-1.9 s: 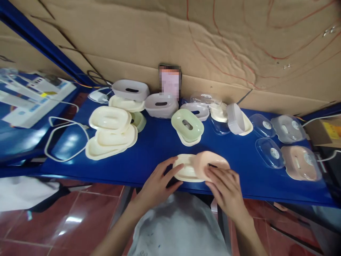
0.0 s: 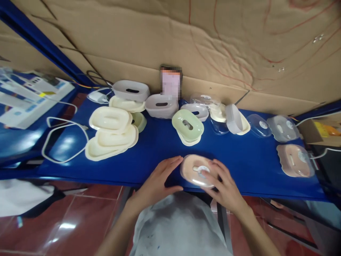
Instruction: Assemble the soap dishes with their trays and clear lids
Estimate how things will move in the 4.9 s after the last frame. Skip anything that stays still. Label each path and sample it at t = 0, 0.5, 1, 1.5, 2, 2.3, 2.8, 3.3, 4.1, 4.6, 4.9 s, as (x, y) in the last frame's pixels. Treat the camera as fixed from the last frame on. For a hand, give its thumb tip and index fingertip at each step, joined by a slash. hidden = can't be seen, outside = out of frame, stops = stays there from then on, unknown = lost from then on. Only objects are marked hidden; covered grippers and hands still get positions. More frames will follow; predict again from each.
pink soap dish: (199, 171) (260, 150) (263, 154) stops
clear lid: (201, 171) (262, 150) (265, 153) stops
lilac soap dish: (233, 119) (233, 119) (215, 152) (164, 165) (175, 156) (179, 159) (179, 162) (180, 163) (178, 165) (182, 169) (181, 171)
cream tray: (190, 141) (190, 141) (190, 141) (188, 141) (186, 169) (182, 175) hidden hidden hidden hidden hidden
clear lid: hidden hidden hidden hidden hidden hidden hidden (206, 101) (210, 104) (183, 165) (181, 168)
left hand: (180, 185)/(182, 158) (180, 177)/(185, 163) (178, 179)/(180, 161) (161, 176)/(165, 169) (170, 170)/(174, 162) (174, 173)/(179, 165) (173, 176)/(181, 170) (172, 178)/(181, 172) (170, 177)/(175, 173) (175, 181)/(170, 154) (176, 184)/(173, 159)
right hand: (206, 183)/(201, 172) (253, 152)/(266, 137) (223, 176)/(217, 167) (192, 151)/(188, 141) (193, 172)/(191, 169) (196, 174)/(198, 163) (195, 172)/(190, 156) (193, 177)/(184, 171) (211, 110)/(216, 98) (197, 181)/(194, 168) (198, 181)/(190, 171)

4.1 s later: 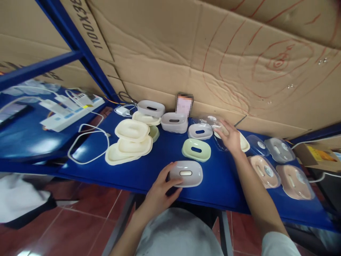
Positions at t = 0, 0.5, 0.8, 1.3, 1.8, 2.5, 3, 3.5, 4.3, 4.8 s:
lilac soap dish: (186, 174) (190, 178) (189, 179) (189, 178) (189, 178) (212, 183) (264, 140) (254, 140) stops
green soap dish: (197, 150) (197, 150) (197, 150) (197, 150) (197, 150) (197, 150) (197, 150) (191, 157) (191, 170) (186, 178)
clear lid: (215, 123) (191, 175) (189, 177) (189, 175) (189, 175) (211, 179) (265, 138) (256, 138) stops
clear lid: (258, 145) (258, 145) (258, 145) (258, 145) (252, 144) (242, 141) stops
cream tray: (244, 142) (244, 142) (244, 142) (244, 142) (244, 142) (244, 142) (244, 142) (244, 142) (192, 187) hidden
left hand: (177, 186)/(183, 182) (181, 191)/(179, 163) (181, 194)/(181, 168) (179, 189)/(179, 167) (179, 191)/(179, 168) (202, 199)/(202, 168) (182, 175)/(187, 161) (181, 173)/(187, 164) (186, 184)/(188, 180) (180, 196)/(185, 186)
right hand: (215, 128)/(219, 119) (202, 193)/(199, 179) (203, 192)/(196, 181) (231, 167)/(226, 158) unknown

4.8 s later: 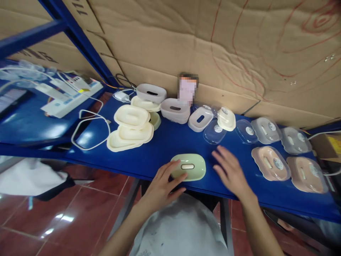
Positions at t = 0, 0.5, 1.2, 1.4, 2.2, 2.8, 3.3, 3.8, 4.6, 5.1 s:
green soap dish: (188, 167) (188, 160) (192, 171) (198, 170) (248, 136) stops
clear lid: (247, 132) (238, 151) (193, 169) (200, 168) (250, 134) stops
lilac soap dish: (200, 119) (200, 119) (200, 119) (200, 119) (200, 119) (193, 128) (183, 153) (184, 148) (186, 159) (189, 164)
cream tray: (226, 119) (226, 119) (226, 119) (226, 119) (226, 119) (226, 120) (225, 124) (218, 145) hidden hidden
clear lid: (215, 132) (215, 132) (215, 132) (215, 132) (207, 140) (210, 144) (210, 144) (210, 144) (210, 144) (219, 146)
left hand: (182, 184)/(187, 175) (180, 171)/(185, 165) (182, 181)/(186, 155) (182, 181)/(188, 157) (172, 163)/(179, 157) (191, 142)/(196, 135) (173, 166)/(176, 159) (171, 161)/(171, 155) (175, 168)/(176, 164) (177, 173)/(180, 165)
right hand: (215, 165)/(212, 151) (227, 159)/(233, 151) (194, 185)/(189, 180) (200, 186)/(195, 180) (204, 149)/(203, 140) (223, 139)/(219, 130) (226, 137)/(221, 132) (225, 160)/(226, 157) (196, 176)/(190, 168) (217, 157)/(227, 147)

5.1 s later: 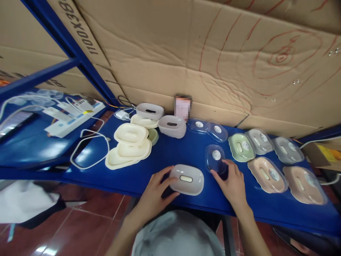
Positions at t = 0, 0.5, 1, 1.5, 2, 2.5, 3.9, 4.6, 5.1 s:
lilac soap dish: (186, 179) (192, 177) (192, 179) (260, 142) stops
clear lid: (215, 159) (211, 160) (191, 176) (262, 140) stops
clear lid: (217, 132) (217, 132) (217, 132) (217, 132) (217, 132) (215, 147) (215, 150) stops
lilac soap dish: (172, 124) (172, 124) (172, 124) (172, 124) (172, 124) (172, 124) (184, 169) (187, 179) (184, 176)
cream tray: (119, 161) (119, 161) (119, 161) (119, 161) (119, 161) (119, 161) (177, 183) (172, 176) hidden
left hand: (174, 190)/(177, 181) (182, 187)/(180, 163) (181, 190)/(184, 169) (180, 183)/(184, 169) (180, 182)/(186, 175) (171, 179)/(177, 171) (171, 185)/(170, 168) (177, 194)/(179, 182) (175, 188)/(175, 178)
right hand: (213, 170)/(223, 160) (213, 173)/(215, 160) (197, 196)/(192, 183) (255, 154)/(265, 142) (226, 147)/(231, 133) (212, 154)/(214, 152) (193, 188)/(190, 182) (204, 194)/(196, 190) (196, 190)/(188, 182)

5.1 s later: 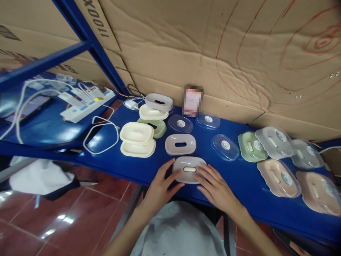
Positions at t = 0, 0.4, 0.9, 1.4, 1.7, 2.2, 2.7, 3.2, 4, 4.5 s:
clear lid: (225, 147) (220, 147) (200, 168) (200, 168) (224, 144) (232, 141) stops
clear lid: (208, 121) (208, 121) (208, 121) (208, 121) (208, 121) (205, 125) (202, 137) (202, 137) (201, 145) (187, 170)
lilac soap dish: (190, 170) (194, 170) (199, 171) (199, 171) (222, 146) (231, 143) stops
lilac soap dish: (181, 144) (181, 144) (181, 144) (181, 144) (177, 144) (175, 163) (167, 164) (186, 165) (180, 169) (185, 172)
cream tray: (138, 148) (138, 148) (138, 148) (138, 148) (138, 148) (138, 148) (120, 150) (168, 181) hidden hidden
left hand: (180, 181)/(181, 171) (182, 181)/(183, 163) (188, 181)/(187, 158) (188, 181)/(189, 162) (175, 161)/(176, 148) (170, 172)/(174, 168) (141, 163)/(143, 151) (174, 181)/(178, 171) (174, 182)/(174, 161) (178, 183)/(181, 170)
right hand: (201, 185)/(193, 176) (222, 160)/(222, 146) (207, 185)/(200, 172) (207, 183)/(201, 173) (226, 157)/(227, 145) (203, 137)/(204, 127) (177, 183)/(172, 171) (194, 181)/(186, 173) (205, 159)/(204, 148) (201, 185)/(190, 178)

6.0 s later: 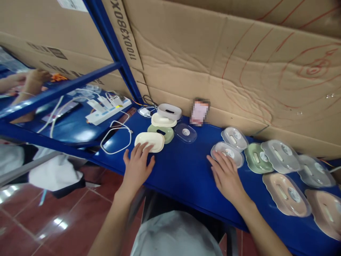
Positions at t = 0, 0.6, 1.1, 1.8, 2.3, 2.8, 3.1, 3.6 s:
clear lid: (185, 132) (185, 132) (185, 132) (185, 132) (197, 139) (200, 171) (199, 172) (201, 176)
cream tray: (149, 142) (187, 184) (195, 176) hidden hidden hidden hidden hidden
green soap dish: (161, 133) (161, 133) (177, 150) (199, 175) (197, 175) (200, 175) (198, 175) (200, 178)
left hand: (152, 155)/(154, 146) (163, 172)/(173, 164) (180, 161)/(182, 158) (189, 190)/(194, 185) (193, 146)/(200, 138) (200, 186)/(204, 175) (190, 189)/(197, 179) (190, 191)/(199, 182)
right hand: (216, 169)/(207, 156) (196, 167)/(194, 155) (209, 195)/(198, 187) (210, 192)/(205, 180) (210, 191)/(207, 177) (209, 190)/(208, 174) (210, 191)/(205, 178) (213, 193)/(207, 182)

